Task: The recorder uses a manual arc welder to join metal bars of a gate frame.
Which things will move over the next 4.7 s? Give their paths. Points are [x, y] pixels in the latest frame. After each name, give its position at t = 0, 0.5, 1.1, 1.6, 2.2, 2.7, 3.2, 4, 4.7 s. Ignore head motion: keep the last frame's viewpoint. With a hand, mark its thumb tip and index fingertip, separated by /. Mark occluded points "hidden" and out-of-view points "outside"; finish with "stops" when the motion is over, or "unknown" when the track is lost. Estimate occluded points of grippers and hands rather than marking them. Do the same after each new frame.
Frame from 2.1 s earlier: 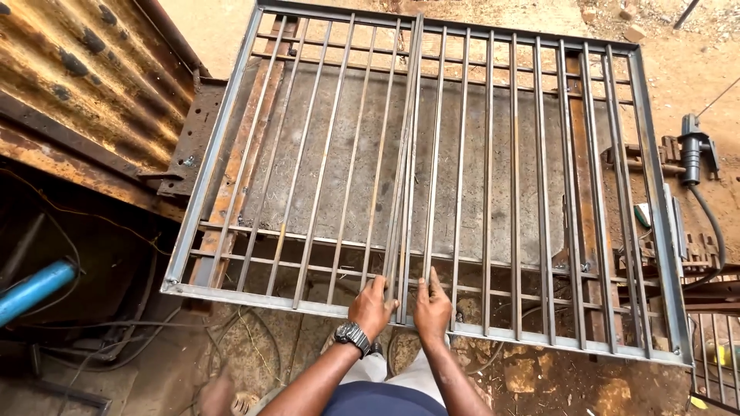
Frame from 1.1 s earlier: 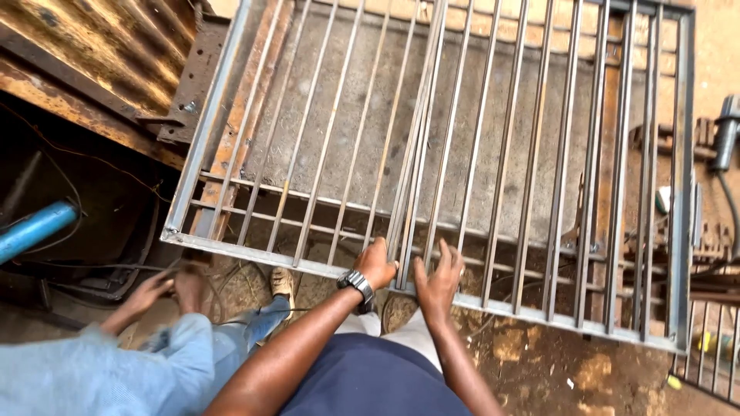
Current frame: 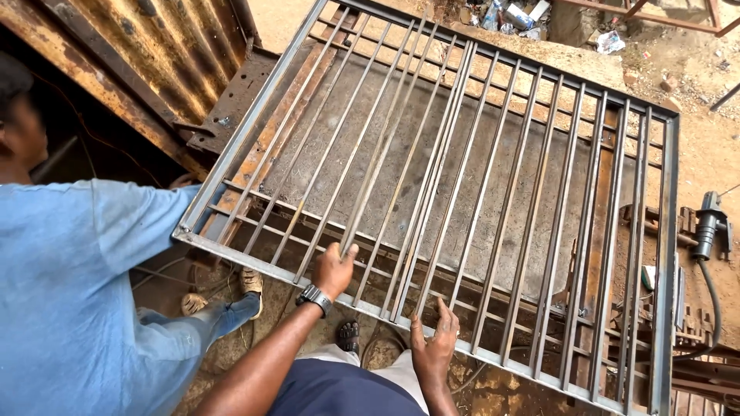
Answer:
square steel bar: [384, 148] [387, 153] [387, 150] [375, 150] [337, 147] stops
left hand: [356, 248]/[344, 258] [356, 249]/[338, 254] [352, 251]/[339, 252] [340, 249]/[333, 256] [303, 236]/[295, 239] [302, 238]/[294, 241] [348, 270]/[335, 262] [349, 279]/[343, 279] [401, 290]/[390, 283]
right hand: [416, 320]/[442, 303] [419, 322]/[446, 306] [417, 323]/[441, 307] [419, 323]/[445, 306] [413, 330]/[439, 310] [418, 332]/[443, 309] [411, 342]/[440, 318] [411, 331]/[438, 312] [398, 304]/[412, 291]

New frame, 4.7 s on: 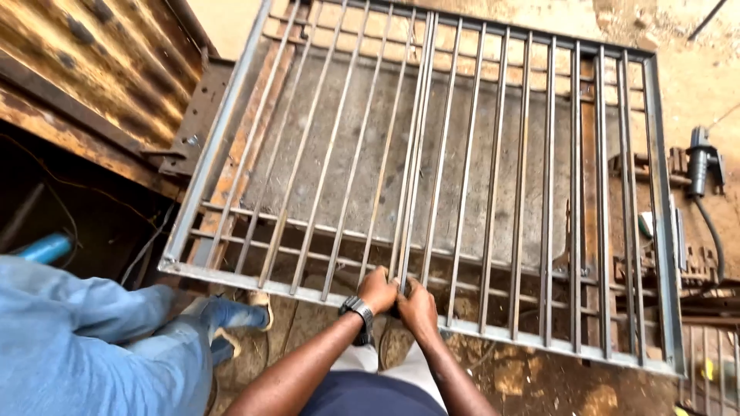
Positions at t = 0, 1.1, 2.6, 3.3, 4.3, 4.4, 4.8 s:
pair of square steel bars: [415, 150] [400, 177] [238, 161] [241, 161] [252, 189] [246, 189] [217, 173]
left hand: [398, 279]/[387, 274] [388, 266]/[375, 276] [253, 251]/[252, 264] [266, 257]/[253, 257] [276, 280]/[268, 273] [276, 282]/[267, 278] [267, 284]/[245, 271]
right hand: [397, 293]/[409, 278] [386, 300]/[394, 293] [385, 370]/[419, 354] [366, 371]/[404, 355] [375, 390]/[411, 370] [375, 388]/[410, 369] [370, 376]/[405, 356]

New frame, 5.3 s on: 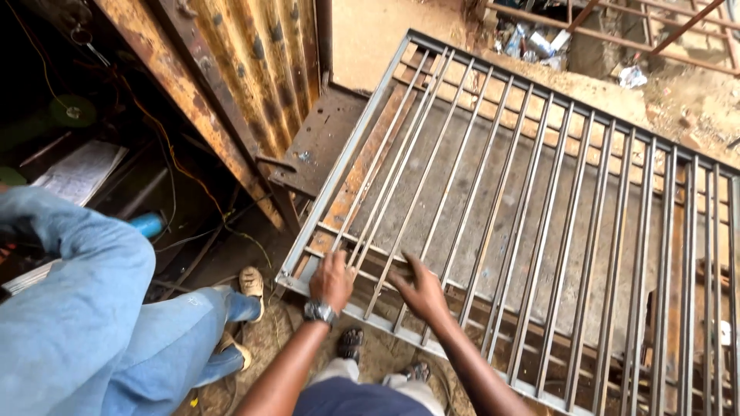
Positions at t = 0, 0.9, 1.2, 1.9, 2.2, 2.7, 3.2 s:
pair of square steel bars: [400, 164] [386, 153] [389, 155] [384, 155] [377, 162] stops
left hand: [354, 269]/[345, 258] [347, 267]/[349, 273] [346, 266]/[347, 272] [343, 258]/[336, 259] [330, 251]/[335, 250] [322, 258]/[320, 253] [320, 255]/[318, 256]
right hand: [391, 275]/[407, 250] [391, 148]/[396, 154] [394, 149]/[399, 154] [375, 158]/[389, 149] [370, 164]/[374, 164] [349, 175]/[365, 170] [350, 178]/[365, 174]

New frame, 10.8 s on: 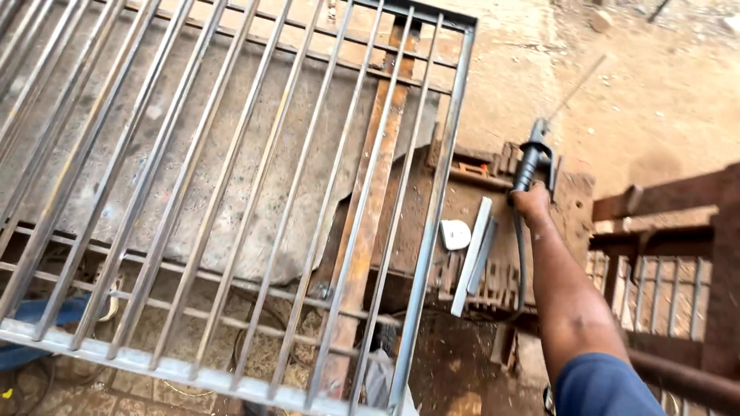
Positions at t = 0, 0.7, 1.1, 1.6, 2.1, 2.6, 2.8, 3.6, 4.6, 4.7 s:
black and blue welding electrode holder: [533, 159] [577, 221] outside outside outside [448, 402] outside outside outside outside
right hand: [512, 193]/[531, 185] [548, 264]/[584, 254] outside outside outside outside/[479, 377] outside/[480, 401] outside outside outside

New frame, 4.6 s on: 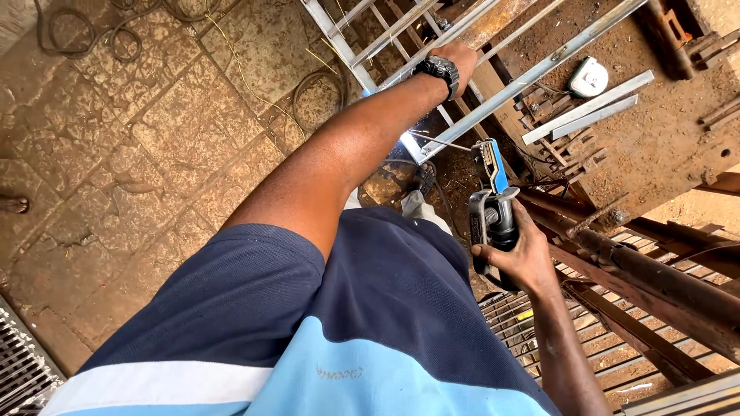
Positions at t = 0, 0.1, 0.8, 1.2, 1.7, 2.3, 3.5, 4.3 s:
black and blue welding electrode holder: [495, 210] [496, 209] [496, 207] [494, 207] [468, 214] [494, 208] [501, 221] [480, 200]
left hand: [448, 82]/[453, 73] [447, 81]/[452, 74] [442, 81]/[446, 74] [441, 80]/[444, 76] [448, 91]/[449, 78] [446, 84]/[448, 72] [441, 55]/[424, 43] [402, 53]/[405, 49]
right hand: [476, 253]/[514, 200] [479, 249]/[508, 196] [489, 236]/[503, 197] [487, 237]/[501, 198] [458, 269]/[495, 189] [482, 247]/[499, 202] [478, 256]/[508, 212] [460, 236]/[495, 190]

